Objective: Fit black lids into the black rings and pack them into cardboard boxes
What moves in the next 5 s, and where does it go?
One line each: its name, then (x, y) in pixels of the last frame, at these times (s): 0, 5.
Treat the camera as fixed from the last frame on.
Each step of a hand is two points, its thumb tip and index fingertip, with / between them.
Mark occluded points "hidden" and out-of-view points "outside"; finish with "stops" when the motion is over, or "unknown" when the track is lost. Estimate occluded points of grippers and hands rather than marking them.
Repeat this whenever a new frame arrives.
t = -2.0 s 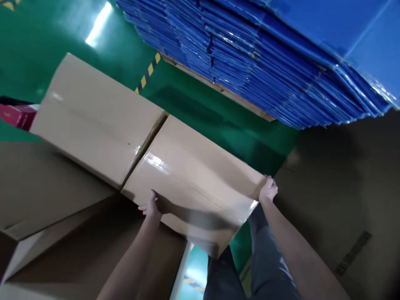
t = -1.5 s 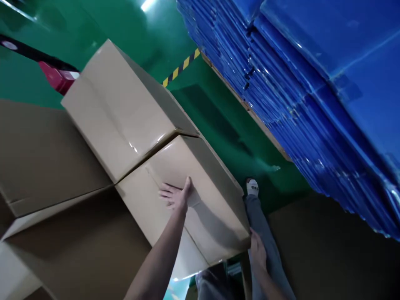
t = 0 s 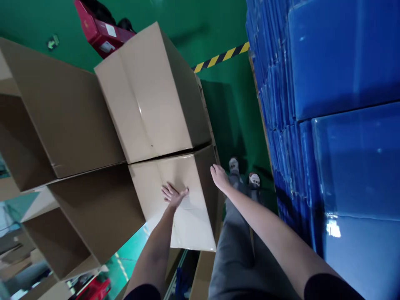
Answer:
left hand: (187, 189)/(167, 184) (220, 237)/(224, 229)
right hand: (211, 167)/(211, 165) (192, 209)/(195, 193)

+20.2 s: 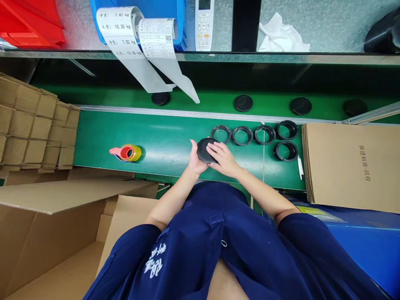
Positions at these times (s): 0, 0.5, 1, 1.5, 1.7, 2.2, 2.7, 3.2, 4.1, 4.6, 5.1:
black louvered lid: (208, 150) (219, 132) (215, 133) (211, 134) (211, 134) hidden hidden hidden (216, 134) (198, 140) (197, 137)
black louvered lid: (161, 97) (161, 97) (153, 96) (145, 95) (163, 118) (189, 135) (227, 146) (232, 147) (240, 133) (232, 136) (234, 134)
black louvered lid: (243, 103) (243, 103) (243, 103) (243, 103) (243, 103) (243, 103) (243, 103) (243, 103) (243, 103) (243, 103) (216, 101)
black plastic ring: (221, 134) (221, 134) (221, 134) (221, 134) (221, 134) hidden hidden hidden (216, 136) (198, 142) (199, 137)
left hand: (193, 141)/(212, 141) (192, 140)/(201, 144) (167, 131)/(169, 132) (150, 101)/(152, 104) (165, 125)/(161, 129) (178, 132)/(191, 128) (205, 135)/(225, 138) (210, 133)/(229, 135) (228, 144)/(226, 138) (207, 150)/(207, 142) (207, 124)/(205, 122)
right hand: (209, 161)/(206, 148) (212, 142)/(218, 123) (205, 137)/(208, 127) (192, 134)/(189, 133) (179, 124)/(182, 119) (199, 133)/(196, 134) (247, 138)/(226, 139) (255, 140)/(232, 139) (232, 144)/(240, 124) (226, 131)/(229, 122) (218, 105)/(223, 109)

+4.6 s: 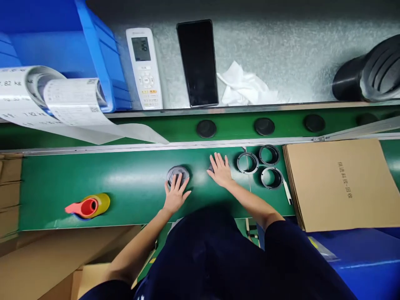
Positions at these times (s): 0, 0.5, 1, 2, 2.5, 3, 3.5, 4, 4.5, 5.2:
black louvered lid: (206, 128) (192, 135) (197, 186) (243, 161) (246, 158) (243, 160) stops
black louvered lid: (264, 127) (264, 127) (264, 127) (264, 127) (264, 127) (254, 124) (209, 172) (208, 208) (214, 198) (272, 173)
left hand: (190, 189)/(189, 178) (184, 168)/(182, 162) (181, 179)/(193, 170) (213, 176)/(217, 173) (203, 180)/(206, 178) (203, 175)/(207, 173) (187, 161)/(204, 154) (179, 184)/(209, 177) (190, 177)/(215, 180) (218, 176)/(223, 176)
right hand: (208, 165)/(210, 153) (194, 138)/(201, 142) (205, 184)/(198, 176) (229, 174)/(240, 151) (234, 160)/(239, 146) (264, 112)/(260, 120) (220, 178)/(220, 173) (221, 199)/(205, 190) (214, 210)/(207, 188) (259, 175)/(278, 165)

